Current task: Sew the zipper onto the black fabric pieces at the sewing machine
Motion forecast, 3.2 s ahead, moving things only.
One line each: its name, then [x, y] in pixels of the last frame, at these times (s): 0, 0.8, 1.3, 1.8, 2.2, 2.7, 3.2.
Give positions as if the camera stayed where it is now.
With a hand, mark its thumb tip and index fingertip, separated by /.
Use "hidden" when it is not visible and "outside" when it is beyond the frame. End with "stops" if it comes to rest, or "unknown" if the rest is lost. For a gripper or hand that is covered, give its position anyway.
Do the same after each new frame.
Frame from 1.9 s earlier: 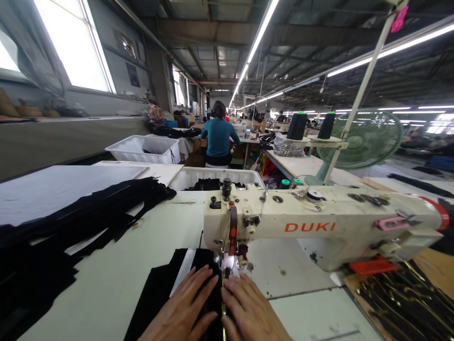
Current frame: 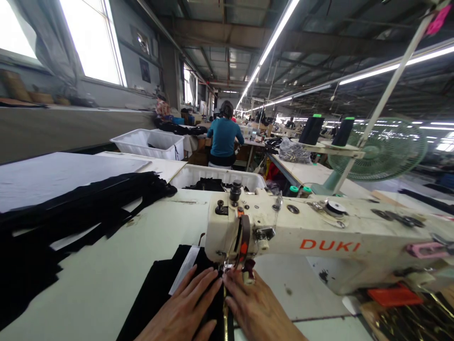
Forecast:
black fabric panel with flap and white label: [177, 303] [178, 297] [178, 296] outside outside outside outside
black zipper with gold teeth: [226, 311] [227, 309] [225, 306] outside outside outside outside
left hand: [209, 312]/[225, 280] [206, 310]/[229, 283] [207, 312]/[227, 292] outside outside/[196, 337] outside outside
right hand: [226, 295]/[220, 273] [228, 296]/[220, 275] [231, 292]/[222, 272] outside outside outside outside

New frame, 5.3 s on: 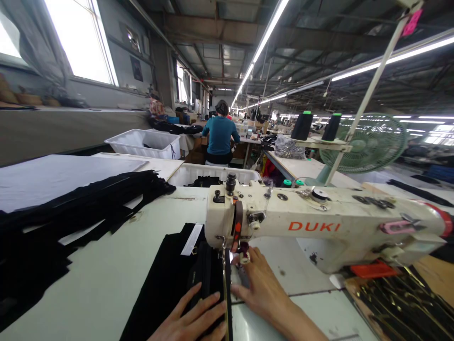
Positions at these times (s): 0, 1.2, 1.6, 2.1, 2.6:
black fabric panel with flap and white label: hidden [176, 295] [177, 290] [180, 266] [181, 253]
black zipper with gold teeth: [228, 296] [226, 306] [226, 296] [224, 278] [223, 266]
right hand: [238, 285]/[232, 267] [228, 244]/[228, 245] [239, 284]/[224, 277] [239, 276]/[223, 260] [238, 300]/[220, 296]

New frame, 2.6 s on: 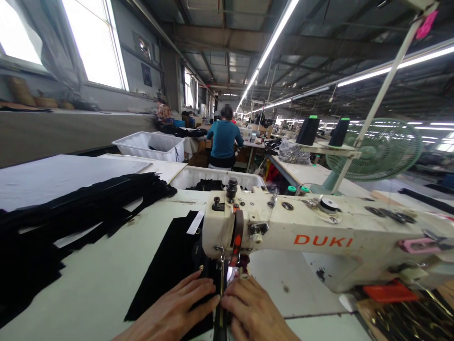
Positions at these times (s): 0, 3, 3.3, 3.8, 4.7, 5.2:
black fabric panel with flap and white label: [177, 263] [268, 321] [268, 317] [265, 312] [264, 307] [264, 303]
black zipper with gold teeth: [222, 279] [223, 311] [221, 308] [222, 305] [222, 304] [222, 300]
plain black fabric panel: hidden hidden [170, 305] [170, 301] [173, 297] [174, 292]
right hand: [237, 319]/[218, 313] outside/[220, 320] [228, 337]/[220, 309] [227, 338]/[220, 308] [228, 326]/[222, 296] [233, 313]/[222, 288]

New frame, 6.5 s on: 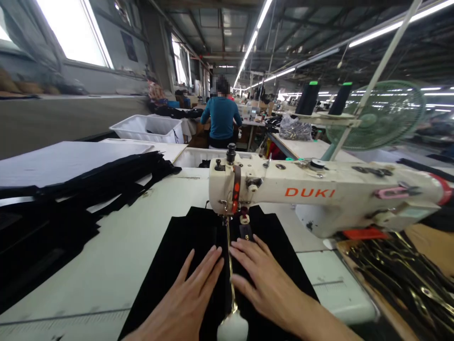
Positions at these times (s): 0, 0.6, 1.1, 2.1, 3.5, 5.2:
left hand: [224, 311]/[231, 258] [196, 312]/[213, 277] [192, 327]/[228, 297] outside/[231, 321] [184, 339]/[227, 311] unknown
right hand: [232, 280]/[227, 249] [248, 291]/[238, 286] [232, 325]/[221, 306] [229, 311]/[223, 315] [230, 307]/[224, 312] unknown

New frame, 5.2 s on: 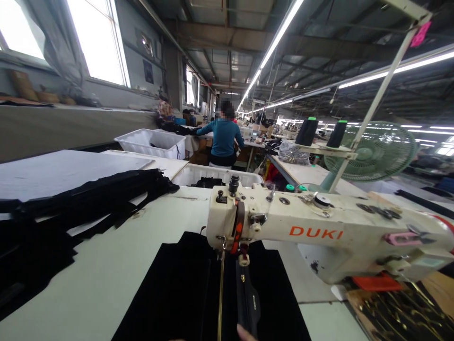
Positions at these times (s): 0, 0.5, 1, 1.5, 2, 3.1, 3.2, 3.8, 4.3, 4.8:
black fabric panel with flap and white label: hidden hidden [261, 264] [264, 257] [265, 257] [267, 252] [266, 251] [267, 254] stops
plain black fabric panel: hidden hidden [184, 254] [186, 244] [184, 245] [186, 241] [185, 243] [186, 238] stops

